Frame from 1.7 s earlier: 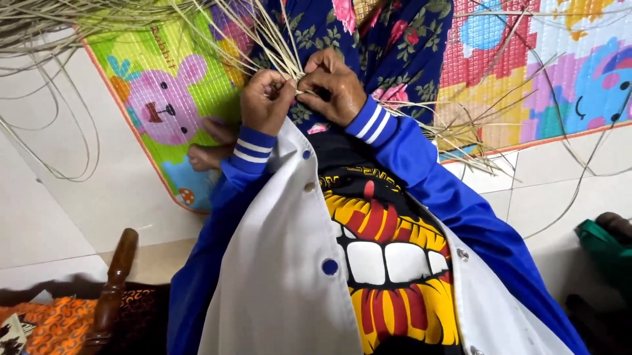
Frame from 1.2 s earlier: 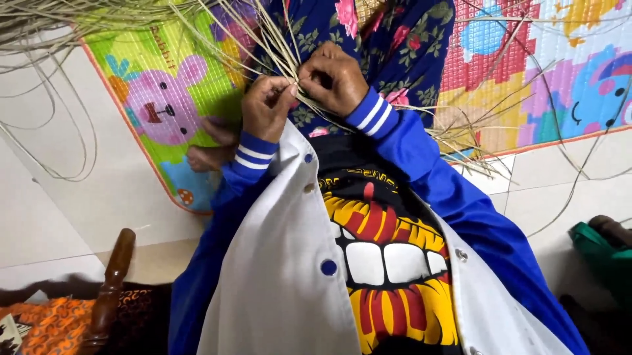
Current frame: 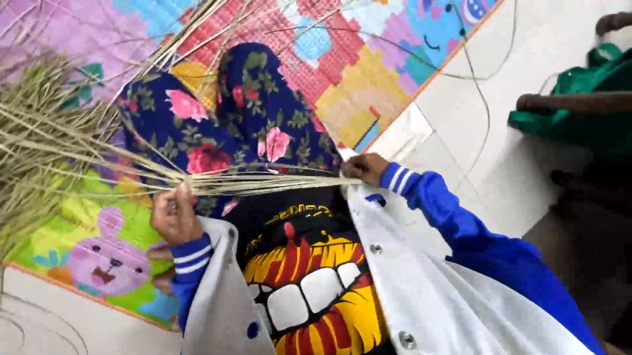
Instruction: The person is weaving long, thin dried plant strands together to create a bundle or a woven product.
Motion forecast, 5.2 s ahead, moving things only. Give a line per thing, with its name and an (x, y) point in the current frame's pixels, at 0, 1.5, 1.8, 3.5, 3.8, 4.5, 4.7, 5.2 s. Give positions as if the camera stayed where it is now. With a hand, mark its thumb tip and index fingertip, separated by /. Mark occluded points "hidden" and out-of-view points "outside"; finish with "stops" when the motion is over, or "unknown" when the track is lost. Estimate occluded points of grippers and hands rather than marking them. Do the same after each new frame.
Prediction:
bundle of dried plant strands: (193, 183) (169, 183) (237, 142) (182, 192) (188, 190) (191, 186) stops
single long dried plant strand: (436, 72) (433, 31) outside (160, 180) (160, 214) (178, 194) (177, 194) hidden
left hand: (182, 184)/(183, 193) (86, 194)/(83, 177) (271, 109)/(263, 75) unknown
right hand: (346, 169)/(348, 171) (427, 44)/(428, 42) outside/(386, 2) (238, 125)/(234, 121) (200, 170)/(201, 169) (208, 175)/(204, 170) (203, 177)/(201, 173) (200, 179)/(198, 176)

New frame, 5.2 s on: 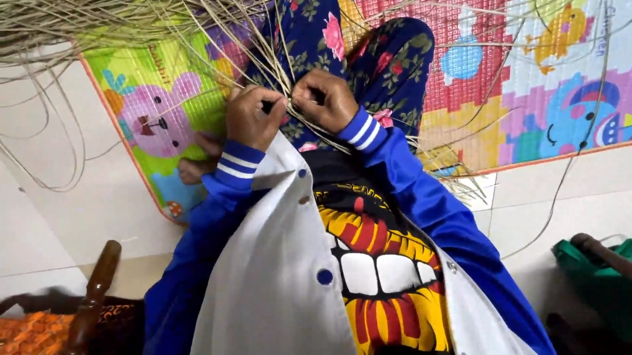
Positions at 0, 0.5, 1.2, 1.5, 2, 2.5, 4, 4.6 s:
left hand: (286, 103)/(281, 101) (283, 107)/(277, 109) (286, 110)/(285, 106) (286, 107)/(284, 104) (288, 107)/(287, 100) (288, 108)/(286, 106) stops
right hand: (293, 101)/(295, 96) (293, 94)/(297, 92) (291, 112)/(296, 109) (292, 112)/(296, 108) (298, 107)/(307, 103) (300, 90)/(310, 91) (297, 107)/(306, 108) (420, 86)/(414, 79)

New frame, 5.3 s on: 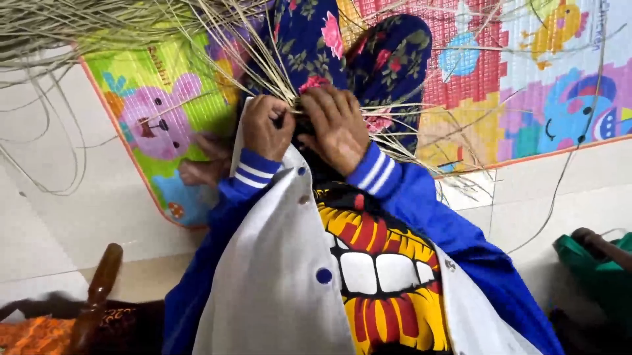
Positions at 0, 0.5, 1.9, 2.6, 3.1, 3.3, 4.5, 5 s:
bundle of dried plant strands: (295, 105) (293, 102) (286, 101) (287, 104) (285, 108) (283, 109) (286, 108) (280, 107)
left hand: (287, 114)/(285, 111) (288, 109)/(286, 109) (272, 98)/(271, 95) (222, 45)/(185, 24) (280, 103)/(265, 109) (270, 109)/(262, 106) (282, 117)/(278, 117) (280, 120)/(278, 118)
right hand: (299, 140)/(302, 99) (299, 113)/(304, 113) (294, 108)/(291, 105) (292, 109)/(292, 104) (288, 109)/(285, 106) (287, 108)/(285, 105) (283, 110)/(286, 105) (280, 101)/(280, 98)

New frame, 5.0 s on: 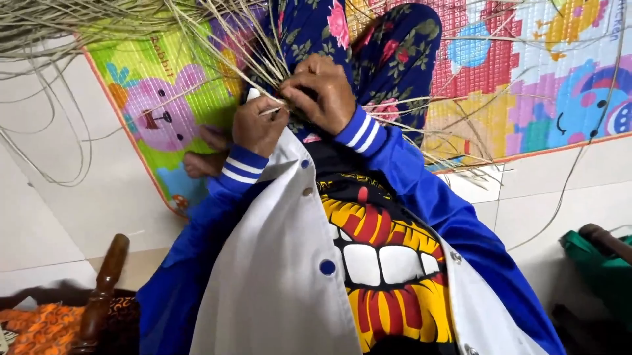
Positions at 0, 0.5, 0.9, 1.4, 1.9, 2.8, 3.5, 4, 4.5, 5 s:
bundle of dried plant strands: (285, 99) (292, 104) (298, 102) stops
left hand: (284, 113)/(282, 110) (283, 108)/(285, 106) (284, 110)/(287, 108) (291, 106)/(289, 101) (295, 110)/(294, 102) (301, 109)/(298, 103) (300, 109)/(296, 109) (299, 109)/(296, 108) (301, 107)/(297, 109) (298, 107)/(291, 114)
right hand: (285, 93)/(286, 90) (289, 117)/(297, 117) (300, 124)/(307, 129) (320, 100)/(319, 102) (315, 121)/(317, 120) (313, 113)/(310, 113) (319, 101)/(318, 95) (312, 108)/(317, 106) (312, 118)/(317, 121) outside

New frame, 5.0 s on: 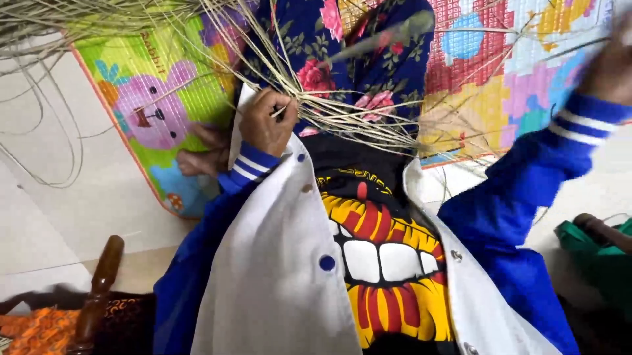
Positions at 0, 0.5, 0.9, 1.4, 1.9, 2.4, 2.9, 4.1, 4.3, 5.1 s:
bundle of dried plant strands: (297, 99) (302, 93) (301, 89) (301, 88) (297, 91) (303, 87) (301, 86) (291, 82) stops
left hand: (292, 104)/(285, 111) (295, 98)/(289, 99) (298, 92)/(293, 91) (284, 103)/(284, 92) (295, 99)/(287, 82) (263, 44)/(268, 24) (300, 96)/(287, 86) (296, 96)/(280, 85) (295, 97)/(279, 90) (293, 96)/(278, 80)
right hand: (626, 14)/(628, 15) (294, 138)/(310, 82) (307, 102)/(312, 108) (308, 96)/(315, 108) (305, 99)/(310, 112) (310, 97)/(310, 101) (305, 94)/(310, 103) (297, 88)/(290, 78) (299, 91)/(295, 86) (299, 93)/(295, 87)

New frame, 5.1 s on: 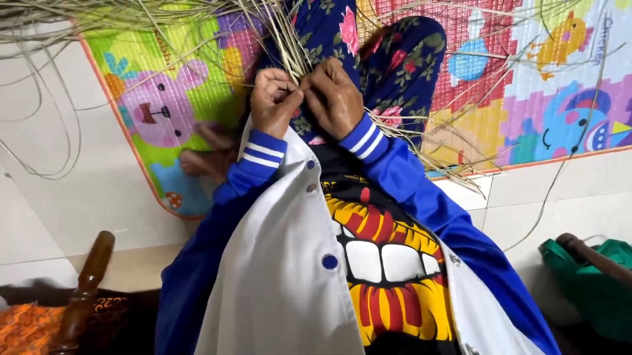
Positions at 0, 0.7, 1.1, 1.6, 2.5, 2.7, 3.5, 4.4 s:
bundle of dried plant strands: (299, 86) (303, 86) (308, 91) (303, 90) (304, 87) (304, 89) (311, 96) (305, 94)
left hand: (299, 95)/(286, 79) (292, 84)/(292, 86) (2, 76)/outside (298, 91)/(293, 90) (299, 103)/(300, 105) (297, 105)/(296, 104) (304, 103)/(304, 97) (303, 103)/(301, 99)
right hand: (308, 92)/(305, 86) (311, 90)/(310, 88) (310, 88)/(310, 84) (307, 93)/(307, 88) (311, 93)/(304, 77) (308, 97)/(308, 86) (316, 113)/(315, 116) (306, 104)/(306, 100)

